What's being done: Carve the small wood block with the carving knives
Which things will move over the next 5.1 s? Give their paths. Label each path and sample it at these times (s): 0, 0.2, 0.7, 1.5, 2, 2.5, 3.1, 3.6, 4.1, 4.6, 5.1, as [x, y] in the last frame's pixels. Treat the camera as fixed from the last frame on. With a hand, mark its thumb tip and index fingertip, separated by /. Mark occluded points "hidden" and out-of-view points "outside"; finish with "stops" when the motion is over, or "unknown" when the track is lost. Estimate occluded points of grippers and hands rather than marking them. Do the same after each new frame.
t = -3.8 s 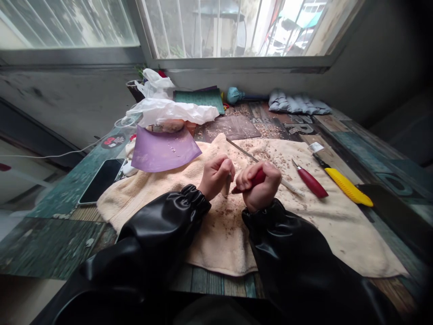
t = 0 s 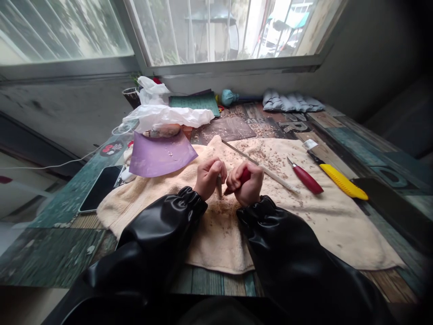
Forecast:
red-handled carving knife: [237, 181] [237, 181] [239, 181] [240, 180] [238, 179] [235, 180] [233, 183] [234, 181] [240, 176] [232, 173] [231, 175]
right hand: [247, 163]/[239, 179] [242, 165]/[236, 180] [246, 162]/[240, 178] [244, 162]/[239, 178] [245, 161]/[240, 176] [241, 162]/[236, 177] [239, 166]/[231, 182] [241, 164]/[235, 180] [252, 153]/[244, 173] [241, 150]/[234, 169] [238, 151]/[230, 172]

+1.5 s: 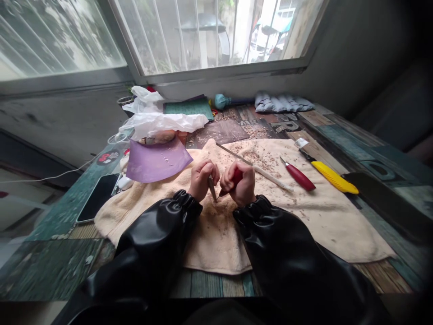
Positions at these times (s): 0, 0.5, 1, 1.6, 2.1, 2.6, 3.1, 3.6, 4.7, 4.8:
red-handled carving knife: [233, 181] [230, 181] [228, 182] [226, 185] [227, 183] [231, 178] [224, 176] [223, 178] [219, 184] [220, 184]
right hand: [235, 165]/[231, 180] [236, 163]/[233, 178] [233, 164]/[228, 180] [231, 168]/[224, 185] [233, 167]/[228, 182] [241, 156]/[234, 175] [230, 153]/[225, 172] [228, 155]/[221, 175] [228, 165]/[216, 186] [229, 165]/[217, 185]

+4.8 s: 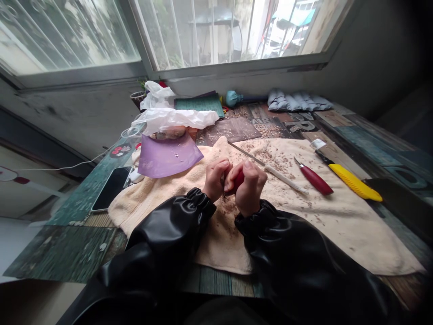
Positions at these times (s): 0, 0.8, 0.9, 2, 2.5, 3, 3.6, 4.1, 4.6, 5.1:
red-handled carving knife: [235, 181] [237, 182] [237, 182] [240, 183] [240, 181] [240, 181] [239, 181] [239, 181] [240, 183] [243, 186]
right hand: [246, 162]/[232, 183] [247, 165]/[231, 182] [248, 165]/[232, 182] [249, 166]/[236, 183] [249, 165]/[236, 181] [249, 164]/[236, 181] [248, 165]/[235, 181] [248, 167]/[235, 182] [248, 168]/[236, 183] [249, 171]/[239, 188]

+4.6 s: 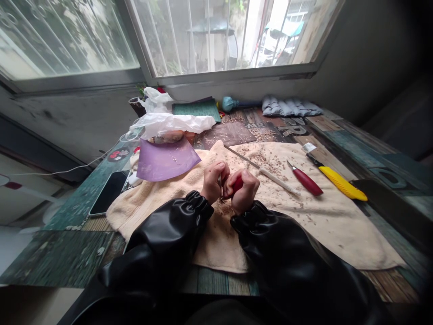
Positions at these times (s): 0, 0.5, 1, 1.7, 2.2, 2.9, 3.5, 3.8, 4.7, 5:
small wood block: [221, 187] [223, 187] [220, 188] [220, 188] [220, 188] [219, 190] [218, 190] [217, 190] [210, 182] [208, 179]
red-handled carving knife: [235, 185] [238, 188] [244, 186] [235, 185] [234, 187] [233, 189] [232, 188] [233, 190] [243, 185] [252, 182]
left hand: [223, 164]/[221, 180] [227, 165]/[223, 181] [226, 164]/[223, 180] [225, 165]/[223, 181] [224, 165]/[222, 180] [224, 164]/[222, 180] [222, 164]/[220, 180] [223, 163]/[223, 179] [206, 157]/[204, 168] [198, 156]/[197, 167]
right hand: [242, 171]/[232, 186] [243, 174]/[234, 190] [256, 168]/[246, 184] [244, 169]/[232, 185] [242, 173]/[231, 189] [241, 176]/[230, 189] [240, 175]/[229, 188] [245, 174]/[234, 185] [261, 168]/[250, 180] [269, 158]/[258, 173]

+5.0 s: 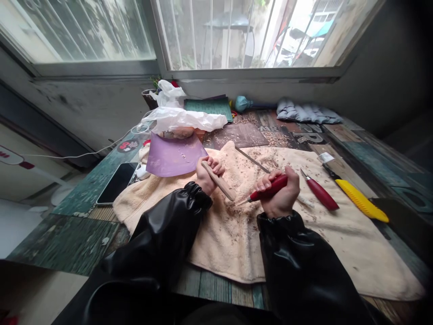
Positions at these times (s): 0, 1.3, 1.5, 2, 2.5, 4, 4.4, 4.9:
small wood block: [218, 181] [253, 183] [243, 188] [228, 193] [222, 194] [227, 190] [229, 190] [231, 190]
red-handled carving knife: [266, 190] [272, 196] [279, 184] [270, 193] [281, 183] [245, 212] stops
left hand: [209, 155]/[208, 166] [258, 193]/[256, 192] [247, 184]/[252, 188] [225, 178]/[239, 186] [223, 180]/[229, 178] [238, 195]/[229, 177] [239, 195]/[231, 177] [239, 193]/[232, 175]
right hand: [288, 166]/[275, 181] [276, 167]/[269, 172] [296, 160]/[281, 159] [284, 171]/[270, 177] [284, 175]/[285, 185] [243, 221]/[238, 207] stops

